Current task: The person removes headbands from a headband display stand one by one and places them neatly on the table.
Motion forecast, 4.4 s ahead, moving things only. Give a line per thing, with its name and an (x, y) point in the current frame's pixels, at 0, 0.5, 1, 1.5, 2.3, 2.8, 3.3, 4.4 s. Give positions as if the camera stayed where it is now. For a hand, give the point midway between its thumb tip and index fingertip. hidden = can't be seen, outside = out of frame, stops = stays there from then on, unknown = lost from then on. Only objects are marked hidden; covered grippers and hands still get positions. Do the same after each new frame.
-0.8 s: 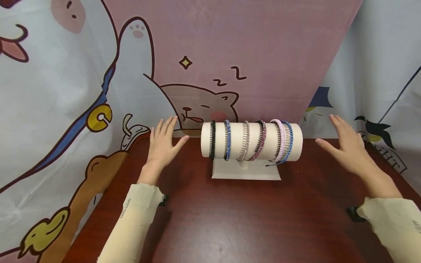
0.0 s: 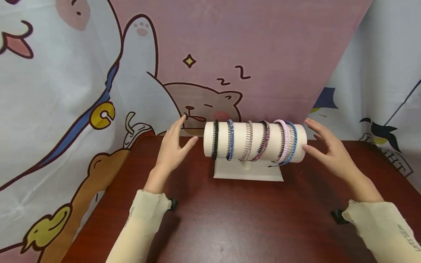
left hand: (196, 126) (202, 130) (209, 136) (214, 138) (224, 134) (218, 131) (213, 123) (200, 126)

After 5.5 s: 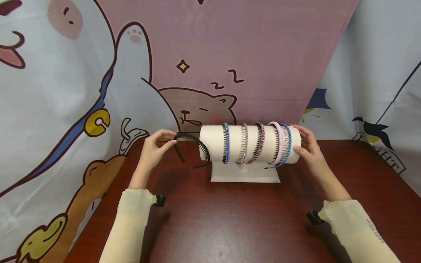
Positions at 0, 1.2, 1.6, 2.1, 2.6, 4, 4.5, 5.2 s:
black toothed headband: (193, 139) (172, 136) (168, 136) (167, 136) (167, 134) (175, 131) stops
left hand: (180, 138) (157, 142) (153, 144) (152, 144) (153, 143) (163, 139) (166, 139) (168, 142)

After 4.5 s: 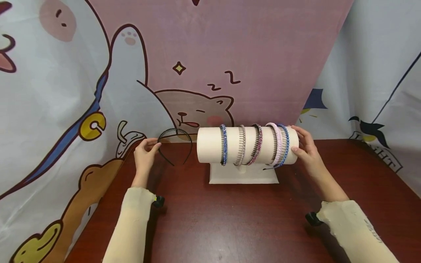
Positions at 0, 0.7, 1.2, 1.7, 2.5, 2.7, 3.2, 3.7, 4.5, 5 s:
black toothed headband: (174, 131) (175, 133) (175, 135) (175, 141) (176, 144) stops
left hand: (163, 141) (165, 144) (165, 148) (164, 153) (160, 154) (160, 154) (162, 155) (164, 156) (166, 155) (168, 154)

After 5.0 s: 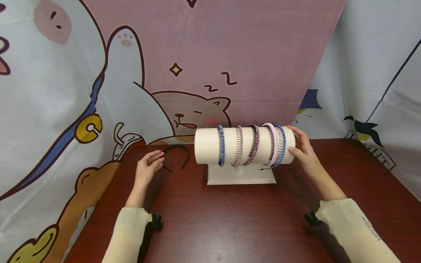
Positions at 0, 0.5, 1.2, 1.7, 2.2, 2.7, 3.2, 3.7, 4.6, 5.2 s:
dark blue beaded headband: (222, 145) (222, 145) (222, 145) (222, 145) (222, 145) (219, 145) (209, 144) (200, 143) (177, 141) (172, 138)
left hand: (166, 155) (169, 151) (178, 146) (195, 148) (210, 150) (210, 149) (207, 149) (203, 149) (185, 148) (169, 151)

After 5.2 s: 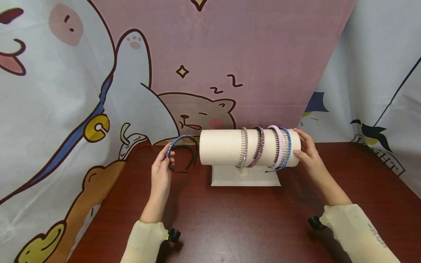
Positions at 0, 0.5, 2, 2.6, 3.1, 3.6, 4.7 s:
dark blue beaded headband: (178, 139) (164, 145) (144, 153) (145, 153) (146, 155) stops
left hand: (174, 151) (169, 155) (162, 159) (162, 159) (161, 158) (158, 155) (164, 144)

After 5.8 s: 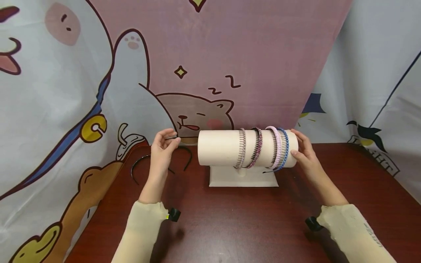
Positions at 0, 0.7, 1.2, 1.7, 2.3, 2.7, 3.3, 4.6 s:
left hand: (181, 134) (219, 150) (234, 165) (237, 173) (234, 168) (244, 175) (250, 176) (252, 175)

